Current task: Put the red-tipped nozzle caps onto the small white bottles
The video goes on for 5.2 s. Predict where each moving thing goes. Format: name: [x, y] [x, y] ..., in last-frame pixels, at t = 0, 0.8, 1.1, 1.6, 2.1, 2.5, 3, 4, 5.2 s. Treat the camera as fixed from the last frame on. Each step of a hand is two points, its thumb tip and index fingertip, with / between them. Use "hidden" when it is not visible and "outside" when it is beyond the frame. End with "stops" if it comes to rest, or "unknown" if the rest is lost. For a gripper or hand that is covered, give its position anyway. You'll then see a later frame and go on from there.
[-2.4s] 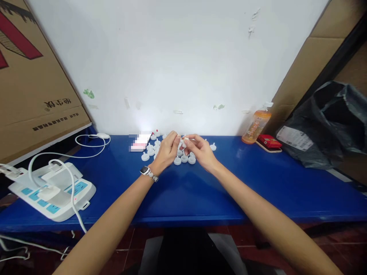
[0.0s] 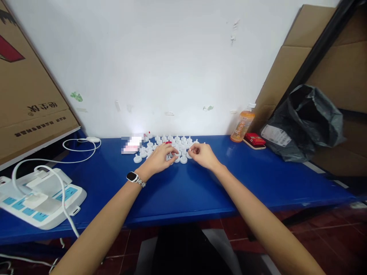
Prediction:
white plastic nozzle cap: [170, 157] [152, 151] [145, 149] [143, 147] [176, 147] [174, 150] [178, 152] [174, 148] [174, 147]
left hand: [178, 156]/[178, 155] [156, 150]/[156, 153] [148, 149]/[149, 152] [147, 147]/[149, 149] [173, 140]/[172, 143] [172, 149]/[170, 155] [174, 149]/[171, 155] [171, 144]/[169, 152] [169, 139]/[166, 151]
right hand: [189, 152]/[189, 155] [164, 138]/[164, 138] [151, 133]/[153, 133] [152, 128]/[152, 129] [175, 143]/[176, 144] [171, 154]/[174, 149] [177, 144]/[175, 150] [173, 153]/[173, 147] [174, 150]/[172, 144]

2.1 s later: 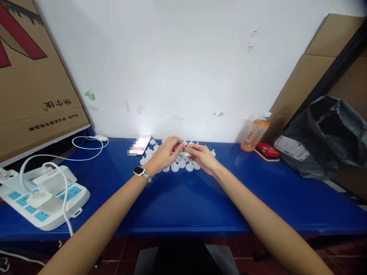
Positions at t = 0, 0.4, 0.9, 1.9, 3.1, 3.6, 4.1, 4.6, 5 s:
white plastic nozzle cap: [185, 153] [184, 157] [188, 159] [184, 155] [184, 153] [188, 157] [187, 155] [192, 158] [195, 155]
left hand: [183, 145]/[181, 149] [182, 155]/[179, 161] [184, 156]/[180, 161] [182, 150]/[178, 158] [179, 145]/[175, 157] [183, 153]/[182, 155] [180, 152]/[175, 162] [170, 147]/[160, 155] [176, 140]/[175, 142]
right hand: [185, 149]/[185, 150] [181, 161]/[184, 155] [188, 151]/[185, 157] [183, 159]/[183, 153] [185, 157]/[183, 150] [190, 154]/[187, 153] [184, 157]/[183, 156] [192, 158]/[190, 157] [192, 154]/[191, 152]

